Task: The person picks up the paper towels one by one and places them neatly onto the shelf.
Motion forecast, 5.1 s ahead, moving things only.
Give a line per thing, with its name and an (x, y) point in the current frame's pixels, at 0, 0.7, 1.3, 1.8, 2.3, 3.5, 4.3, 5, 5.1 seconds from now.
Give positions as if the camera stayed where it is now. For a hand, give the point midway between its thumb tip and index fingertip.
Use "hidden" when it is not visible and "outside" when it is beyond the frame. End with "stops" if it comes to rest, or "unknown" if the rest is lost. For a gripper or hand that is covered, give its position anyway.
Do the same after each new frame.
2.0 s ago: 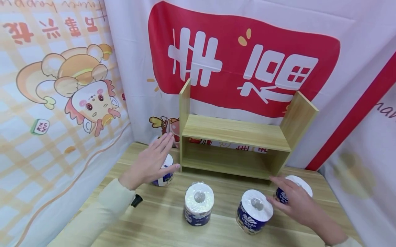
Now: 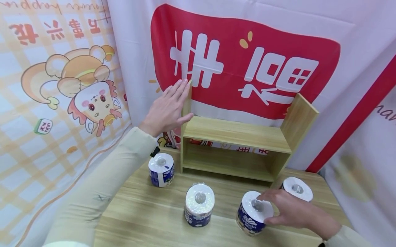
paper roll in blue wrapper: (254, 213) (254, 213) (254, 213) (254, 213) (253, 214) (253, 215) (254, 215) (252, 204) (252, 202)
right hand: (256, 209) (253, 215) (254, 220) (255, 222) (257, 220) (259, 218) (260, 217) (258, 206) (257, 204)

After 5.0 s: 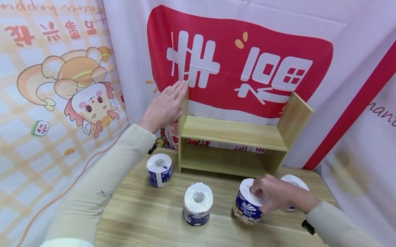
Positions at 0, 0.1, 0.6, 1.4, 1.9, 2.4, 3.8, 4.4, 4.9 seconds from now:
paper roll in blue wrapper: (250, 202) (250, 199) (247, 189) (241, 174) (236, 163) (229, 155) (209, 127) (200, 122) (198, 120)
right hand: (256, 204) (255, 201) (250, 191) (245, 175) (238, 164) (229, 157) (208, 126) (199, 122) (196, 120)

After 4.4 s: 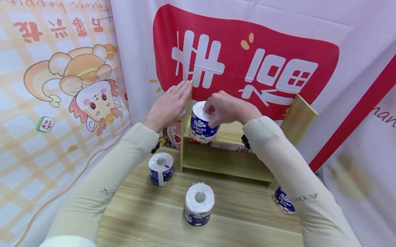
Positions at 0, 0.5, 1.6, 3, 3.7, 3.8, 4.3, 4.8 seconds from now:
right hand: (203, 122) (200, 120) (197, 117) (224, 121) (250, 139) (254, 141) (273, 153) (283, 167)

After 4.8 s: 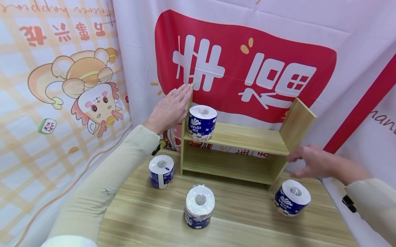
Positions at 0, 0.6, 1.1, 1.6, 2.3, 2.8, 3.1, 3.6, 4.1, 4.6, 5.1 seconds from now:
right hand: (282, 169) (288, 188) (291, 197) stops

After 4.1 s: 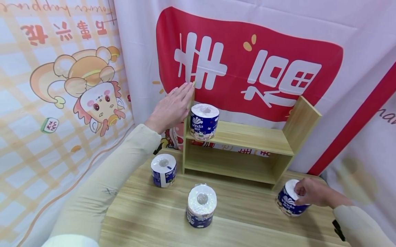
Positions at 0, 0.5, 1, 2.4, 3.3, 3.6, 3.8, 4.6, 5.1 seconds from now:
right hand: (293, 200) (293, 200) (292, 199) (296, 196) (297, 198) (295, 196) (295, 196) (292, 197) (288, 193)

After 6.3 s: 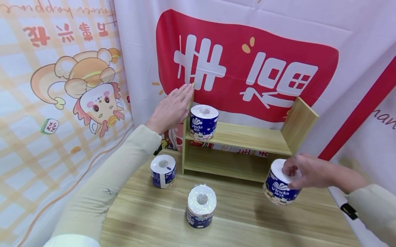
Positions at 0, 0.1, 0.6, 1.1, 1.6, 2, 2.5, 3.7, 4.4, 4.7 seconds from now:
paper roll in blue wrapper: (283, 182) (282, 180) (282, 171) (283, 161) (283, 151) (284, 144) (284, 137) (280, 134) stops
right hand: (282, 181) (282, 180) (282, 170) (283, 160) (282, 149) (282, 142) (282, 135) (277, 131) stops

